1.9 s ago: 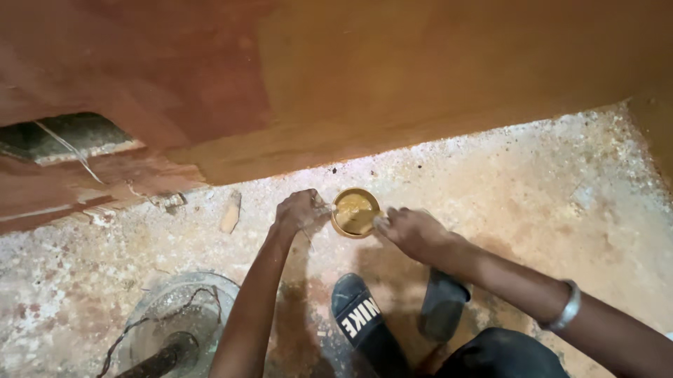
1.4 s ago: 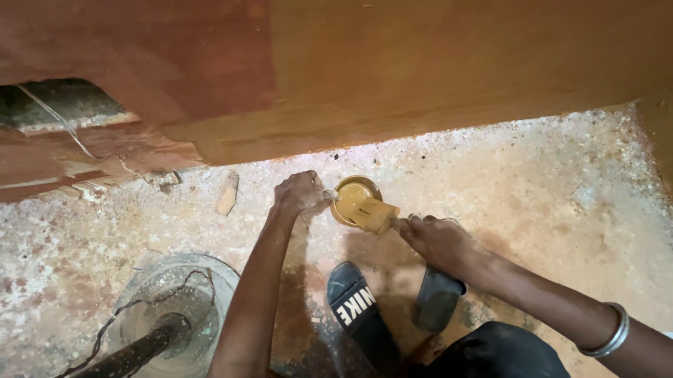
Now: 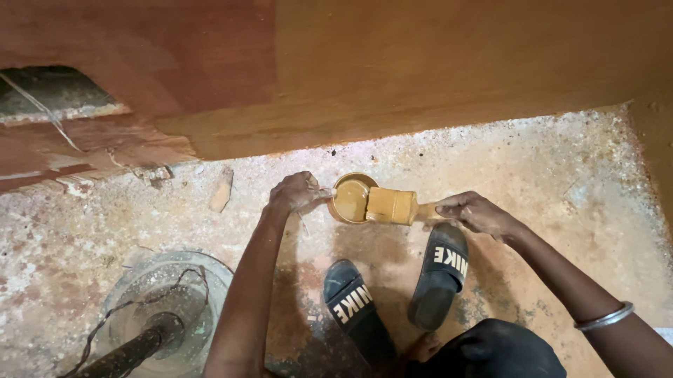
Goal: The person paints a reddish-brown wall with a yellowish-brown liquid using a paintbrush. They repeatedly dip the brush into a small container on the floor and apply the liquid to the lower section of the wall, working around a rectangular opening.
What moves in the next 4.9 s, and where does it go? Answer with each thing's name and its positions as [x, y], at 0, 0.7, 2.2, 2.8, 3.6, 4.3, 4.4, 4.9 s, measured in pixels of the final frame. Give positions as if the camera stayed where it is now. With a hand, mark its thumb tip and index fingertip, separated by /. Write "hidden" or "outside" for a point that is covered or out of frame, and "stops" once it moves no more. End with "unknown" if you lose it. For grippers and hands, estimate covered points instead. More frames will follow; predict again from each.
paint-covered flat paintbrush: [408, 208] [405, 210] [403, 202] outside outside outside [323, 52] [321, 40]
left hand: [333, 198]/[314, 192] [331, 199]/[312, 191] [330, 177]/[316, 173] outside outside [249, 13]/outside [251, 15]/outside [243, 51]/outside
right hand: [439, 210]/[435, 215] [445, 232]/[432, 210] [428, 227]/[441, 221] [379, 54]/[342, 74] [396, 71]/[358, 80] [343, 56]/[320, 77] [340, 107]/[317, 126] [333, 100]/[316, 115]

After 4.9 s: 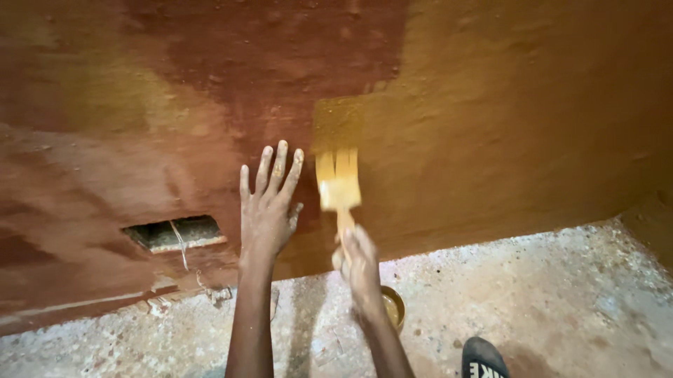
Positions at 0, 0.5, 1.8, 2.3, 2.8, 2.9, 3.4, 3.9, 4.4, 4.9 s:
paint-covered flat paintbrush: [341, 200] [340, 221] [349, 175] [336, 244] [337, 221] [334, 253] [360, 175] [342, 272] [351, 215] [359, 220]
left hand: [297, 209]/[299, 152] [295, 209]/[302, 152] [292, 218]/[304, 166] [289, 215]/[305, 171] [291, 223]/[303, 176] [289, 219]/[303, 174] [302, 218]/[302, 175] [305, 222]/[300, 175] [307, 228]/[305, 184] [312, 236]/[300, 195]
right hand: [348, 232]/[338, 242] [346, 243]/[336, 251] [361, 219]/[346, 225] [344, 267]/[337, 266] [343, 253]/[337, 247] [337, 277]/[333, 274] [370, 226]/[357, 228] [344, 290]/[346, 276] [357, 248]/[351, 243] [368, 253]/[360, 255]

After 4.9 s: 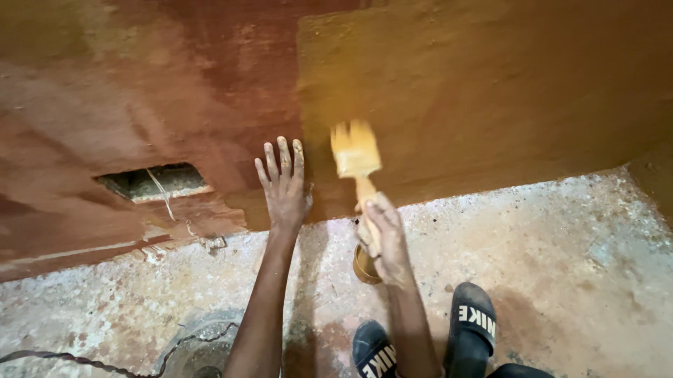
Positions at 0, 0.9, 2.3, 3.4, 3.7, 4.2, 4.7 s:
paint-covered flat paintbrush: [360, 168] [352, 160] [350, 165] [332, 223] [346, 160] [333, 234] [343, 104]
left hand: [310, 185]/[295, 141] [279, 188]/[301, 147] [278, 194]/[299, 151] [280, 197]/[299, 153] [285, 182]/[292, 147] [287, 190]/[291, 145] [288, 152]/[284, 117]
right hand: [369, 204]/[360, 205] [357, 207]/[346, 205] [358, 207]/[349, 207] [335, 239]/[330, 234] [357, 199]/[346, 201] [335, 246]/[332, 235] [359, 162]/[343, 170]

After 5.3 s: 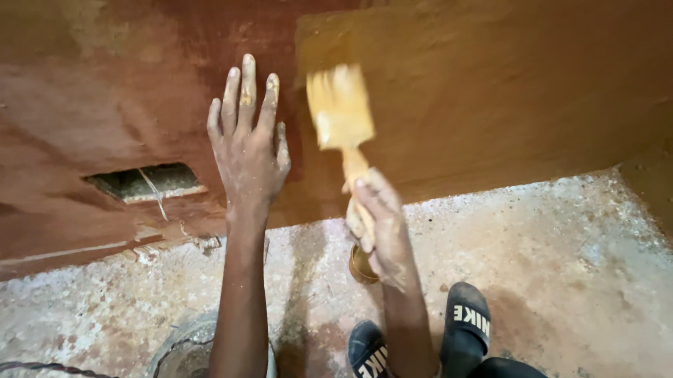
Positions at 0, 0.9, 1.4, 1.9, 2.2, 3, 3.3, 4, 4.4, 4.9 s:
paint-covered flat paintbrush: [347, 136] [382, 104] [339, 209] [364, 138] [340, 225] [333, 219] [344, 110] [338, 151] [329, 209] [348, 155]
left hand: [276, 129]/[273, 77] [303, 119]/[292, 68] [305, 118]/[295, 62] [298, 123]/[287, 70] [298, 123]/[281, 65] [287, 128]/[279, 71] [288, 144]/[285, 82] [289, 168]/[286, 118] [286, 171]/[284, 124] [288, 178]/[285, 132]
right hand: [361, 184]/[350, 191] [394, 165]/[377, 174] [342, 229]/[337, 217] [372, 181]/[365, 181] [344, 240]/[338, 231] [334, 236]/[334, 228] [360, 176]/[349, 180] [352, 196]/[344, 197] [334, 237]/[336, 226] [361, 204]/[346, 202]

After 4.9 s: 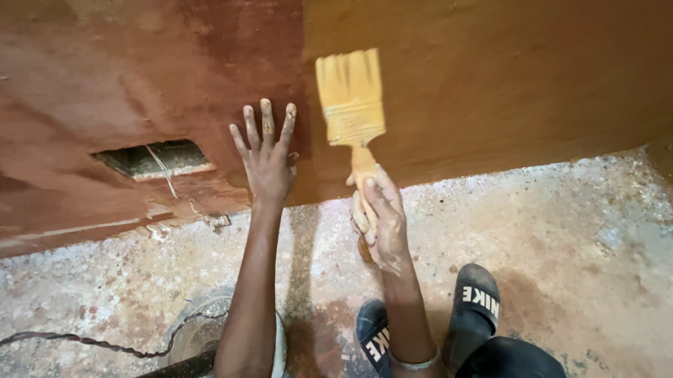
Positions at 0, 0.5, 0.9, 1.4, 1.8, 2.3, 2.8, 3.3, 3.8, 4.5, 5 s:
paint-covered flat paintbrush: [356, 130] [336, 183] [349, 160] [387, 147] [365, 207] [406, 174] [392, 237] [380, 241] [400, 238] [410, 237] [412, 236]
left hand: [295, 156]/[291, 107] [291, 156]/[295, 113] [301, 161]/[296, 124] [325, 177]/[328, 152] [339, 169]/[342, 152] [330, 190]/[325, 188] [336, 227]/[332, 222] [348, 238]/[342, 230] [351, 238]/[344, 229] stops
right hand: [368, 182]/[354, 179] [342, 209]/[340, 200] [355, 192]/[349, 191] [395, 192]/[385, 193] [369, 219]/[364, 225] [427, 208]/[430, 209] [397, 237]/[402, 227] [375, 244]/[382, 235] [423, 227]/[420, 232] [430, 227]/[438, 225] [436, 223]/[430, 228]

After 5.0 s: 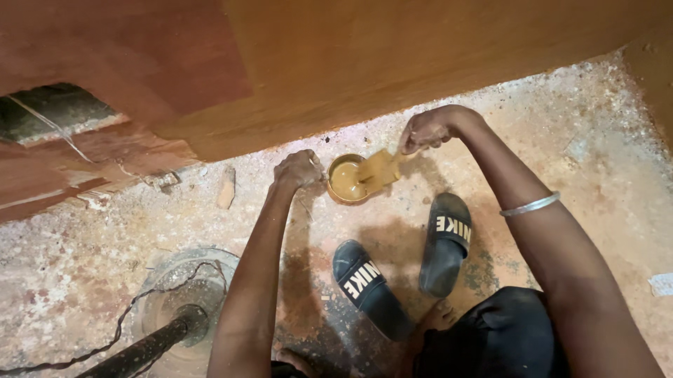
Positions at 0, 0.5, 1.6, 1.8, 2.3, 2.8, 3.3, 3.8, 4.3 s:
paint-covered flat paintbrush: [388, 166] [381, 176] [191, 144] [184, 122] [183, 132] [308, 129] [160, 164] [315, 126] [181, 154]
left hand: [323, 174]/[316, 164] [323, 174]/[315, 162] [98, 140]/[87, 123] [109, 140]/[94, 120] [108, 140]/[95, 120] [113, 138]/[99, 113] [87, 137]/[89, 116] [98, 129]/[97, 111] [77, 131]/[98, 109]
right hand: [412, 148]/[406, 154] [413, 183]/[395, 169] [226, 173]/[223, 150] [219, 153]/[216, 130] [219, 159]/[222, 136] [299, 171]/[312, 151] [186, 206]/[187, 179] [304, 170]/[319, 154] [209, 200]/[209, 176]

